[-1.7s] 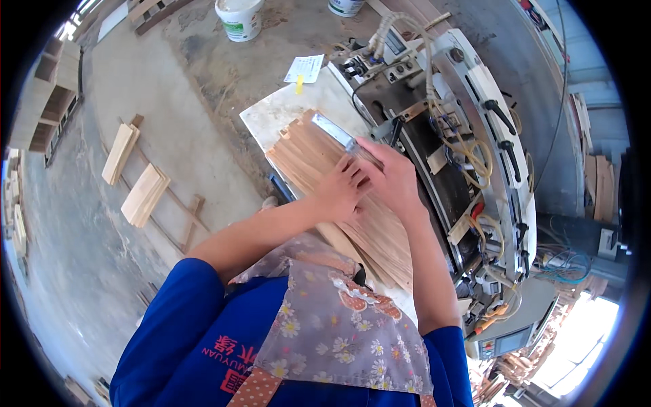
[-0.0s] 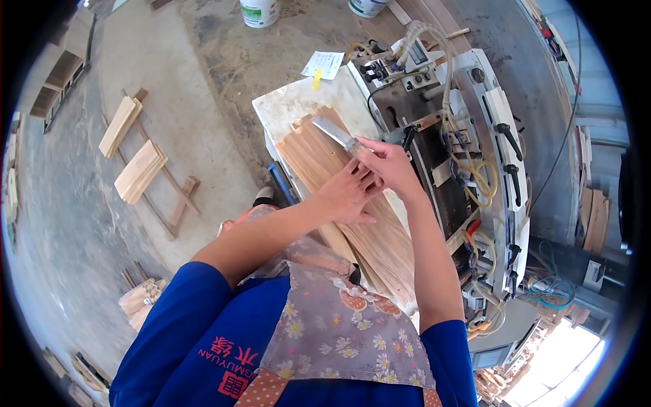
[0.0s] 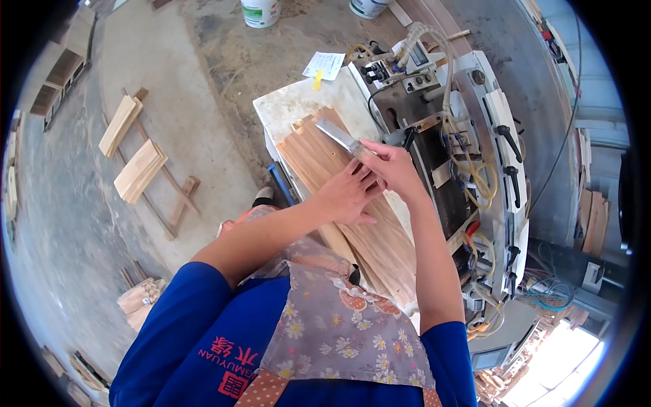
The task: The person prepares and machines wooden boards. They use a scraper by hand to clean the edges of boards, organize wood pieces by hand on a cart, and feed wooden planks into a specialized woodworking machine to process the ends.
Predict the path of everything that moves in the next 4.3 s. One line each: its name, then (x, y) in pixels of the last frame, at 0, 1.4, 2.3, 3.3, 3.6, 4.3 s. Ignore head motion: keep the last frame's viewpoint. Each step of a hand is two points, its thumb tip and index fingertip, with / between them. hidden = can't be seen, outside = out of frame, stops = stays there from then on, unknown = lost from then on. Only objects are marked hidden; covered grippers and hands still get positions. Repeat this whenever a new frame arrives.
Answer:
metal scraper knife: (346, 140) (338, 134) (332, 148) (322, 162) (331, 154) (332, 130)
long wide dovetailed wooden board: (356, 219) (356, 219) (361, 217) (363, 220) (363, 220) (366, 230)
left hand: (374, 218)/(382, 184) (371, 220)/(381, 183) (350, 240)/(388, 200) (349, 241)/(383, 203) (341, 241)/(378, 205) (373, 229)/(383, 193)
right hand: (365, 156)/(360, 143) (356, 150)/(352, 138) (354, 159)/(347, 144) (343, 173)/(339, 158) (353, 172)/(349, 155) (348, 147)/(347, 129)

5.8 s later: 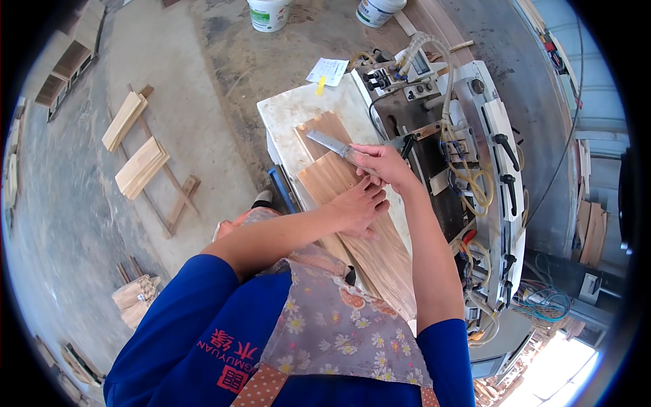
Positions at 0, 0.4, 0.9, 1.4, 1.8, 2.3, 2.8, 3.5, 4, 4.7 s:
metal scraper knife: (339, 148) (338, 147) (332, 136) (329, 142) (325, 141) (344, 129) (344, 136) (347, 134) (358, 141) (364, 123)
right hand: (356, 158)/(351, 148) (355, 155)/(351, 145) (348, 148)/(349, 131) (345, 151)/(344, 141) (341, 152)/(340, 142) (360, 142)/(363, 128) (363, 145)/(360, 138) (359, 144)/(361, 131) (372, 148)/(371, 142) (376, 133)/(377, 122)

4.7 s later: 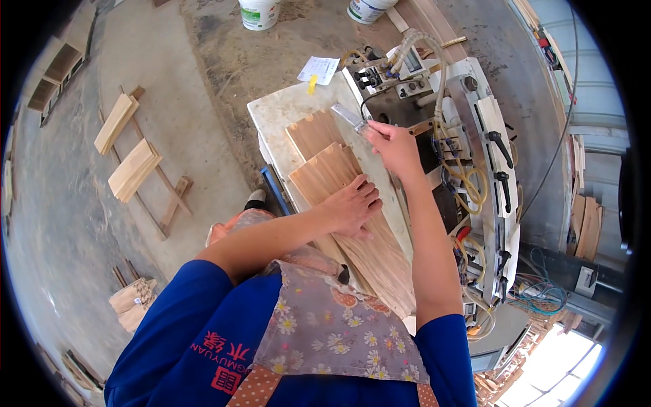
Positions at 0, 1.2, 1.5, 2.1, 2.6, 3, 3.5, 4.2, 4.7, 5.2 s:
metal scraper knife: (356, 122) (349, 137) (347, 140) (380, 193) (425, 287) (409, 335) (401, 343) (407, 343) stops
long wide dovetailed wooden board: (358, 233) (358, 233) (358, 233) (358, 233) (358, 233) (358, 233) (358, 233) (339, 211) (340, 213) (340, 217)
left hand: (371, 234)/(375, 201) (369, 235)/(376, 202) (367, 235)/(375, 200) (366, 238)/(373, 207) (360, 228)/(374, 194) (350, 256)/(390, 229) (341, 242)/(387, 228) (293, 128)/(292, 91) (302, 134)/(289, 109) (307, 133)/(294, 122)
right hand: (368, 131)/(369, 121) (363, 146)/(361, 141) (357, 150)/(357, 144) (391, 214)/(387, 206) (417, 298)/(407, 287) (392, 337)/(386, 334) (384, 338)/(382, 336) (393, 284)/(395, 284) (400, 280)/(394, 284) (397, 281)/(393, 284)

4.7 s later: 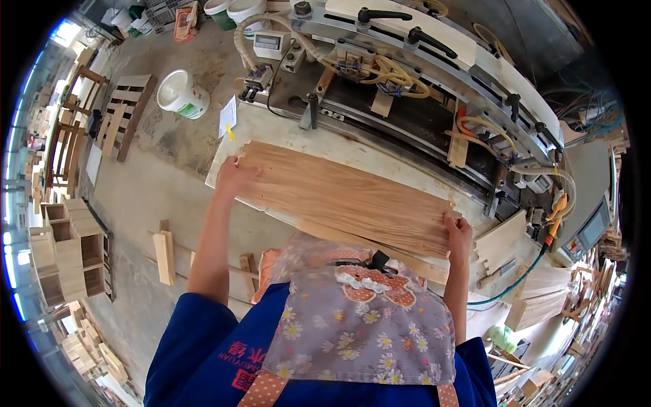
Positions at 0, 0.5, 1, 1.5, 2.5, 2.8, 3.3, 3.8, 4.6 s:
long wide dovetailed wooden board: (346, 198) (346, 202) (368, 203) (357, 220) (348, 217) (340, 214) (366, 215) (383, 207) (383, 212)
short dovetailed wooden board: hidden hidden (365, 175) (363, 212) (397, 203) (370, 191) (492, 181) (550, 281) (536, 286)
long narrow dovetailed wooden board: hidden hidden (390, 172) (368, 205) (372, 189) (349, 178) (369, 201) (398, 192) (394, 205)
left hand: (258, 169)/(240, 159) (259, 166)/(249, 164) (243, 167)/(238, 152) (239, 184)/(234, 154) (250, 174)/(243, 142) (251, 173)/(242, 141) (289, 189)/(289, 169) (315, 193)/(311, 171) (318, 207)/(317, 189)
right hand: (448, 215)/(447, 221) (445, 218)/(445, 223) (466, 216)/(472, 204) (473, 231)/(470, 224) (427, 219)/(430, 207) (435, 218)/(442, 209) (520, 250)/(521, 247) (505, 304)/(484, 293) (494, 312)/(474, 303)

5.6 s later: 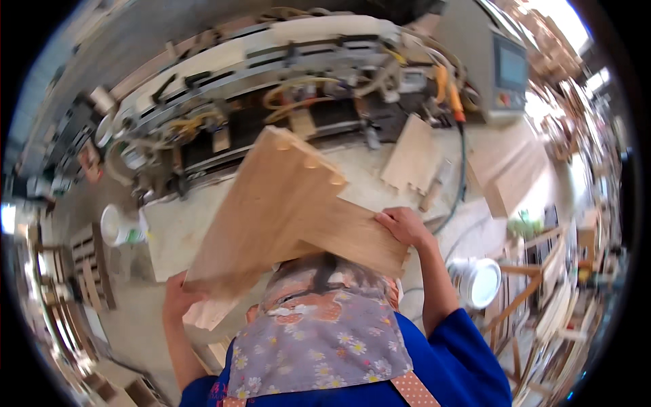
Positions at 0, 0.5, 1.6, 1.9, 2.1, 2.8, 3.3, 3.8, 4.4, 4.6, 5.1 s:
long wide dovetailed wooden board: (259, 224) (225, 269) (349, 399) (386, 389) (399, 377) (414, 396) outside outside stops
short dovetailed wooden board: (351, 234) (325, 223) (244, 344) (264, 358) (282, 377) outside outside outside outside outside outside
left hand: (210, 295)/(205, 274) (244, 346)/(237, 335) (369, 394)/(372, 390) (403, 380)/(406, 375) (411, 367)/(414, 361) (425, 393)/(428, 387) outside/(410, 405) outside stops
right hand: (381, 218)/(386, 222) (333, 207)/(349, 210) (229, 335)/(225, 324) (248, 355)/(244, 345) (264, 378)/(258, 370) outside outside outside outside outside outside

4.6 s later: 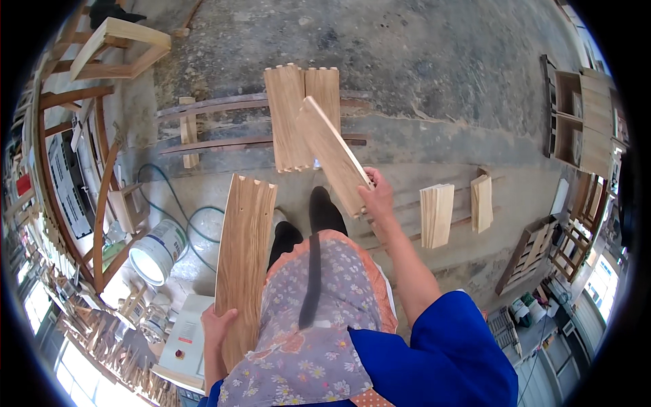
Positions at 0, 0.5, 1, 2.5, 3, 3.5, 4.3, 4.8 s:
long wide dovetailed wooden board: (243, 265) (246, 267) (267, 269) (269, 212) (241, 212) (165, 183) (176, 159) (220, 135)
short dovetailed wooden board: (335, 156) (350, 156) (337, 118) (343, 125) stops
long narrow dovetailed wooden board: hidden hidden hidden hidden (285, 195) (276, 151) (227, 162) (255, 128)
left hand: (234, 311)/(229, 302) (238, 311)/(232, 302) (254, 316)/(247, 310) (230, 261)/(234, 255) (202, 264)/(210, 258) (153, 239)/(159, 233) (162, 173)/(167, 173) (208, 144)/(212, 145)
right hand: (360, 185)/(365, 173) (371, 144)/(374, 133) (326, 85)/(323, 70) (257, 286)/(255, 262) (262, 261)/(244, 259) (282, 185)/(278, 183) (232, 169)/(238, 159) (259, 139)/(263, 132)

